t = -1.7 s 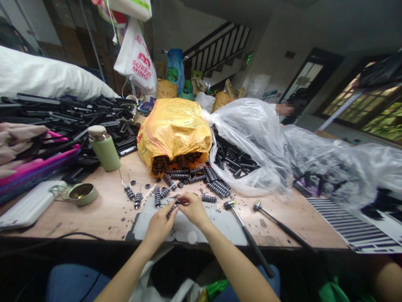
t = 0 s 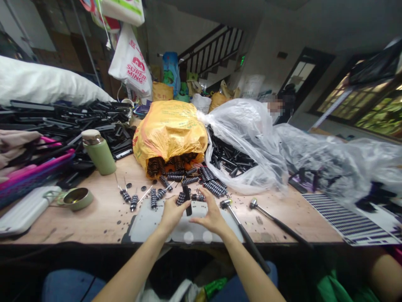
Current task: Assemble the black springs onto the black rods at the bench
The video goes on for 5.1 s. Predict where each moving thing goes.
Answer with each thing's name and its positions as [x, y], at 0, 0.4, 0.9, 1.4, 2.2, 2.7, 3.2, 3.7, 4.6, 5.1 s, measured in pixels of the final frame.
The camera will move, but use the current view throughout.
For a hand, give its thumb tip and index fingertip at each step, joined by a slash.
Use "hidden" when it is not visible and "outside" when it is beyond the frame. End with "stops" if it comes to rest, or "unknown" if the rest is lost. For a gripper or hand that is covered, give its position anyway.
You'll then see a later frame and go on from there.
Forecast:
small hammer with black grip: [244, 233] [244, 233] [244, 233] [244, 233] [223, 228] [204, 228] [229, 220] [248, 223] stops
black coil spring: [181, 200] [182, 217] [187, 223] [196, 222] [194, 219] [193, 220] hidden hidden hidden hidden
flat black rod: [187, 200] [197, 212] [191, 220] [199, 221] [198, 218] [196, 219] hidden hidden hidden hidden
black coil spring: hidden hidden hidden hidden hidden hidden [199, 198] [199, 194] [201, 208] [202, 217]
flat black rod: hidden hidden hidden hidden hidden hidden hidden hidden [211, 229] [228, 235]
left hand: [191, 200]/[187, 203] [189, 201]/[193, 198] [192, 204]/[195, 207] [198, 223]/[203, 212] [202, 233]/[202, 217] [197, 233]/[201, 221] [193, 179]/[195, 180] [187, 192]/[193, 190] [214, 228]/[212, 231] [203, 218]/[202, 215]
right hand: [190, 220]/[199, 191] [192, 231]/[199, 192] [187, 242]/[194, 200] [194, 234]/[203, 208] [225, 234]/[222, 248] [210, 232]/[209, 245] [230, 215]/[231, 220] [232, 171]/[233, 169] [207, 258]/[212, 215] [223, 246]/[232, 218]

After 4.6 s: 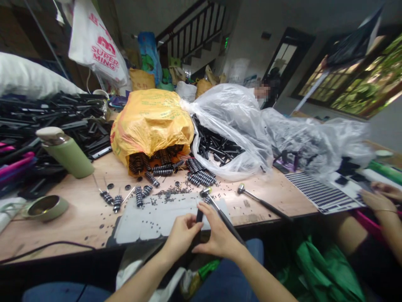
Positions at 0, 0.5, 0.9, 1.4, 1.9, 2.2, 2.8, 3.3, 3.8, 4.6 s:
black coil spring: [190, 200] [191, 209] [182, 203] [176, 209] [170, 210] [174, 215] [177, 204] [188, 216] [183, 214] [196, 209]
flat black rod: [199, 220] [217, 222] [216, 221] [208, 219] [196, 219] [178, 218] [181, 214] [189, 207] [187, 213] [200, 211]
left hand: [201, 219]/[200, 222] [191, 210]/[190, 207] [182, 198]/[185, 195] [172, 215]/[173, 206] [169, 194]/[174, 192] [174, 198]/[179, 195] [184, 203]/[184, 197] [185, 216]/[190, 203] [186, 195]/[189, 192] [200, 207]/[202, 199]
right hand: [196, 248]/[199, 206] [213, 233]/[220, 206] [213, 236]/[221, 204] [202, 234]/[212, 203] [190, 246]/[199, 199] [175, 249]/[181, 195] [175, 239]/[184, 191] [194, 197]/[184, 211] [177, 242]/[188, 192] [189, 230]/[199, 197]

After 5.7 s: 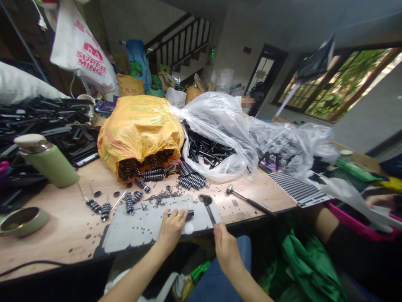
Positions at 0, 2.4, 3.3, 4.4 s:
small hammer with black grip: [214, 222] hidden [226, 218] [226, 218]
black coil spring: hidden hidden [161, 200] [180, 222]
flat black rod: hidden [196, 173] [189, 217] [185, 219]
right hand: [216, 225]/[212, 235] [199, 172]/[198, 175] [182, 219]/[182, 210] [180, 245]/[187, 198]

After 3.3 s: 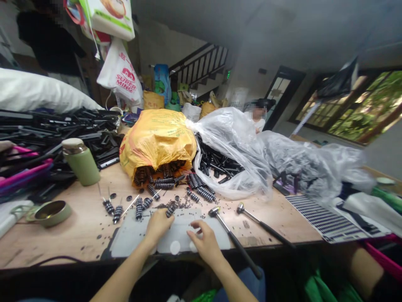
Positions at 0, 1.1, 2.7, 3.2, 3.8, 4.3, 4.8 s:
small hammer with black grip: [234, 239] [234, 239] [233, 232] [213, 244] [192, 249] [224, 222] [230, 230]
black coil spring: [170, 210] [187, 236] [187, 228] [187, 228] [183, 234] hidden hidden
flat black rod: [196, 232] [193, 233] [190, 228] [191, 228] [187, 233] hidden hidden
left hand: [173, 216]/[171, 220] [196, 214]/[198, 217] [179, 229]/[190, 226] [181, 233]/[192, 227] [193, 244]/[197, 227] [166, 184]/[166, 184] [170, 177]/[168, 177]
right hand: [189, 233]/[190, 223] [185, 262]/[197, 211] [229, 230]/[231, 227] [216, 244]/[215, 256] [193, 246]/[194, 258] [220, 215]/[222, 216] [215, 173]/[217, 172]

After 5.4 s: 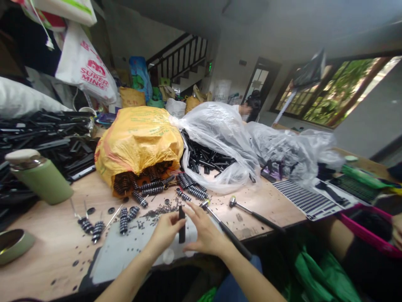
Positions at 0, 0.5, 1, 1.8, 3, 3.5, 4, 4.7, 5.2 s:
small hammer with black grip: [226, 229] [226, 229] [226, 229] [226, 229] [226, 229] [222, 226] [199, 244] [215, 225] [220, 229]
flat black rod: [182, 224] [189, 233] [190, 237] [165, 244] [180, 236] [176, 234] [174, 234] hidden hidden
black coil spring: hidden hidden [153, 206] [159, 242] [177, 239] [173, 237] [170, 236] hidden hidden
black coil spring: hidden hidden hidden hidden hidden hidden hidden [149, 189] [162, 186]
left hand: [188, 219]/[183, 225] [153, 193]/[155, 192] [153, 209]/[154, 207] [163, 218]/[169, 217] [171, 246]/[181, 231] [166, 242]/[178, 231] [181, 251]/[181, 231] [155, 214]/[158, 211] [150, 196]/[152, 196]
right hand: [185, 250]/[184, 209] [184, 252]/[192, 214] [185, 254]/[193, 215] [160, 277]/[168, 215] unknown

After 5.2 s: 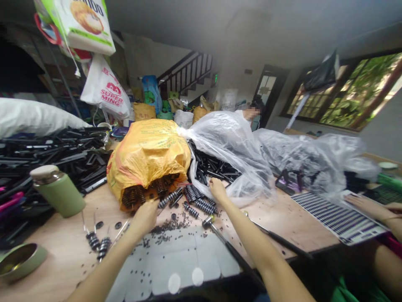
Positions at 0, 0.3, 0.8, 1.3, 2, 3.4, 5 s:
black coil spring: [168, 199] [167, 235] [169, 231] [162, 241] [160, 250] [167, 242] [180, 256]
flat black rod: hidden hidden [181, 235] [181, 263] [197, 257] [188, 262] [185, 253]
left hand: [157, 210]/[158, 210] [156, 248]/[160, 241] [183, 236]/[180, 244] [170, 259]/[172, 258] [156, 257]/[160, 240] [171, 244]/[174, 232] [180, 264]/[190, 253]
right hand: [209, 183]/[210, 183] [206, 177]/[207, 177] [188, 238]/[180, 222] [175, 289]/[179, 233] [191, 279]/[199, 231] [181, 293]/[193, 234] [226, 254]/[232, 247]

